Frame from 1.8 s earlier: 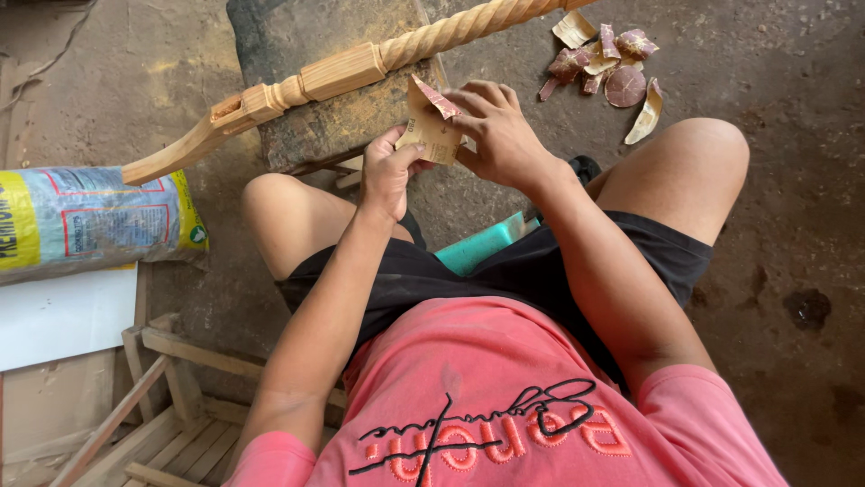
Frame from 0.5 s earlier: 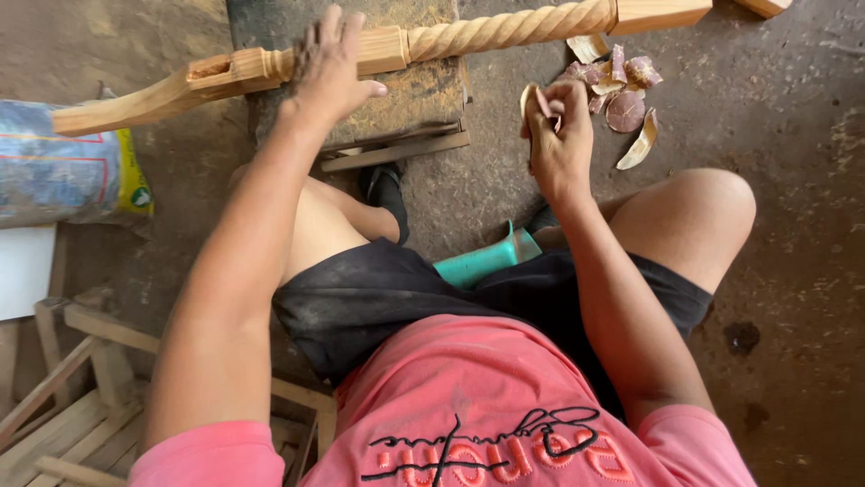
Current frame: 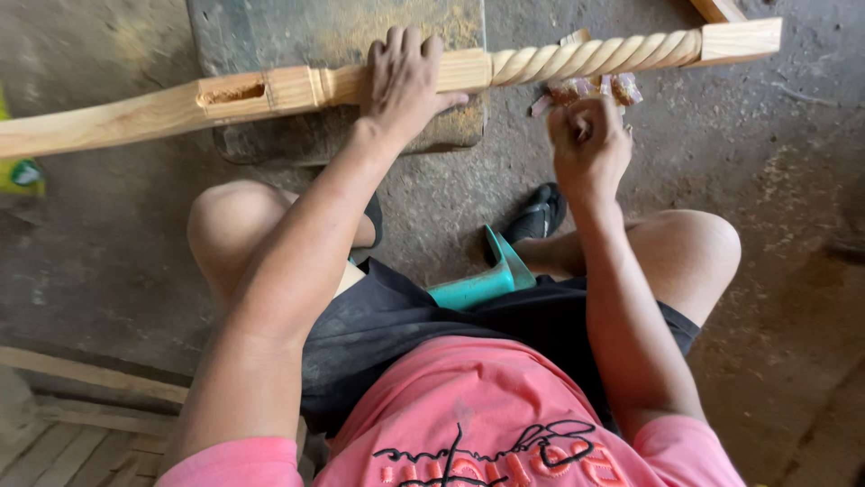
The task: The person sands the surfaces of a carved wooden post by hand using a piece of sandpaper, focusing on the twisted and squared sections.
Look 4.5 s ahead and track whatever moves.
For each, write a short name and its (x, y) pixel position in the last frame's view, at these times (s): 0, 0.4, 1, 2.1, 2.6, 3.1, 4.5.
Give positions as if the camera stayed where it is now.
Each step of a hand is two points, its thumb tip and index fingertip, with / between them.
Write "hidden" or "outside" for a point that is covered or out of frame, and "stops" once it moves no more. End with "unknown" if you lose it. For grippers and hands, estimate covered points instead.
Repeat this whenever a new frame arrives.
folded piece of sandpaper: (576, 126) (548, 59) (540, 53) hidden hidden hidden hidden
left hand: (461, 105)/(433, 50) (471, 98)/(437, 47) (480, 91)/(447, 59) (486, 93)/(455, 61) (486, 90)/(456, 63) (490, 83)/(459, 46) (481, 89)/(454, 72)
right hand: (559, 112)/(574, 119) (544, 55)/(554, 69) (540, 38)/(554, 51) (566, 19)/(580, 29) (552, 34)/(566, 42) (559, 34)/(577, 43) (574, 22)/(583, 36)

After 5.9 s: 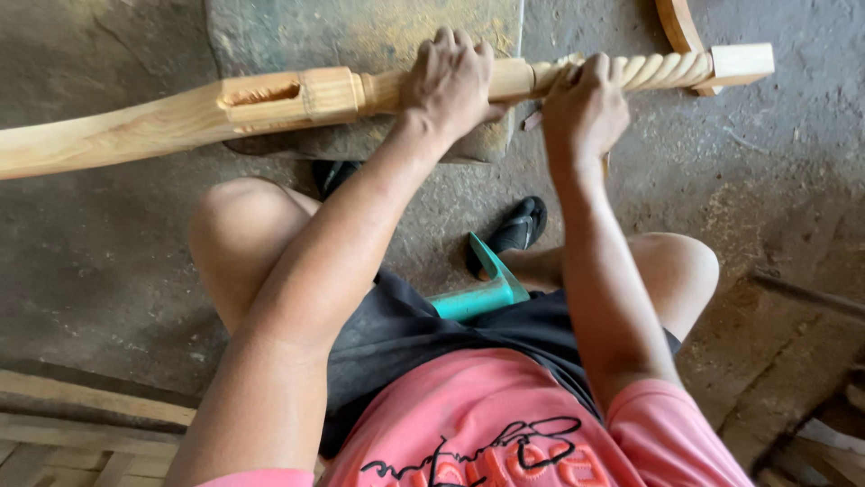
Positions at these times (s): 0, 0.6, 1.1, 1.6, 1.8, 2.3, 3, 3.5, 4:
carved wooden post with twisted section: (462, 84) (464, 71) (469, 75) (458, 67) (451, 86) (414, 96) (412, 85) (435, 77) (444, 76)
folded piece of sandpaper: (568, 70) (565, 60) (552, 67) (537, 75) (531, 79) (582, 137) (578, 157) (597, 37) (566, 16)
left hand: (494, 111)/(468, 61) (499, 77)/(470, 61) (506, 86)/(466, 60) (511, 86)/(461, 55) (511, 85)/(467, 57) (435, 121)/(424, 81) (437, 105)/(427, 70) (466, 81)/(450, 48) (465, 86)/(452, 49)
right hand: (594, 48)/(604, 58) (579, 44)/(585, 58) (575, 41)/(586, 59) (556, 28)/(573, 42) (554, 35)/(575, 45) (576, 127)/(584, 122) (563, 211)/(624, 142) (576, 41)/(596, 34) (548, 32)/(564, 6)

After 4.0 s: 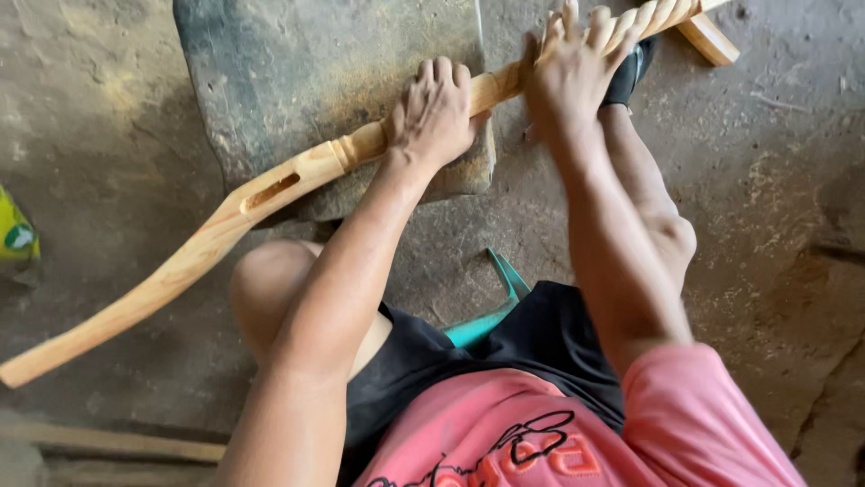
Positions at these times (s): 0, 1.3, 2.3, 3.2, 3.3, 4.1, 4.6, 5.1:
folded piece of sandpaper: (554, 34) hidden hidden (522, 96) (521, 93) (512, 75) (507, 86) (502, 97)
left hand: (468, 114)/(449, 83) (469, 115)/(454, 84) (485, 107)/(463, 76) (467, 117)/(449, 82) (462, 115)/(446, 83) (454, 84)/(447, 77) (443, 101)/(446, 89) (461, 109)/(446, 86)
right hand: (537, 53)/(551, 23) (538, 59)/(559, 23) (540, 66)/(547, 53) (529, 86)/(540, 48) (546, 56)/(552, 33) (515, 86)/(527, 70) (517, 71)/(528, 55) (509, 77)/(519, 43)

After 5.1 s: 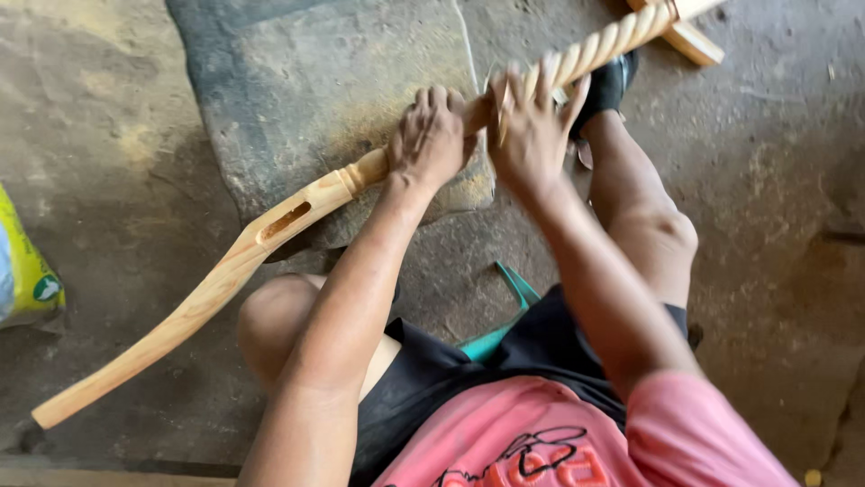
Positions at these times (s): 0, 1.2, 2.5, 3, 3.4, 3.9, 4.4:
carved wooden post with twisted section: (439, 133) (430, 130) (437, 130) (432, 124) (393, 138) (461, 211) (461, 211)
folded piece of sandpaper: (503, 114) (538, 89) (587, 49) (587, 64) (532, 216) (574, 328) (566, 433)
left hand: (465, 128)/(448, 108) (459, 129)/(444, 105) (476, 135)/(451, 101) (473, 132)/(445, 97) (424, 154)/(399, 108) (534, 291)/(508, 277) (544, 428)/(564, 409)
right hand: (508, 95)/(514, 62) (537, 83)/(536, 65) (522, 99)/(531, 61) (576, 87)/(582, 51) (519, 228)/(513, 227) (561, 331)/(570, 322) (582, 444)/(578, 435)

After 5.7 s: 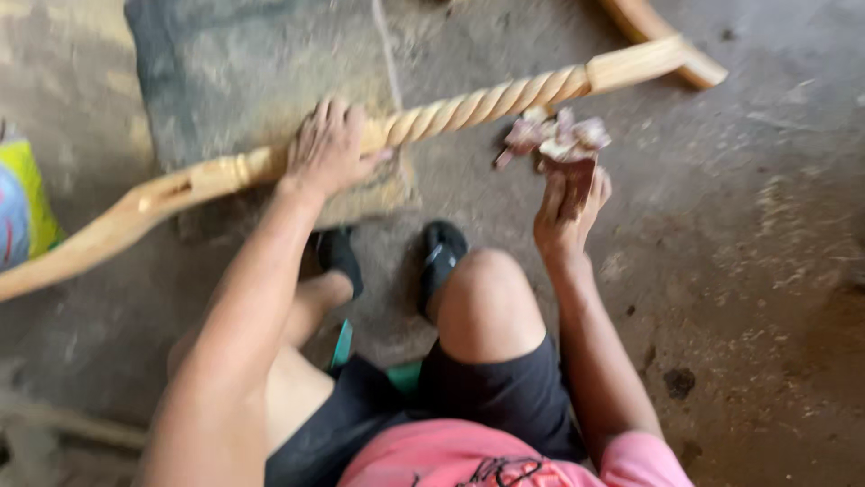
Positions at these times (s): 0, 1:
carved wooden post with twisted section: (335, 146) (352, 155)
folded piece of sandpaper: (573, 176) (452, 107)
right hand: (558, 172)/(561, 158) (451, 99)/(470, 59)

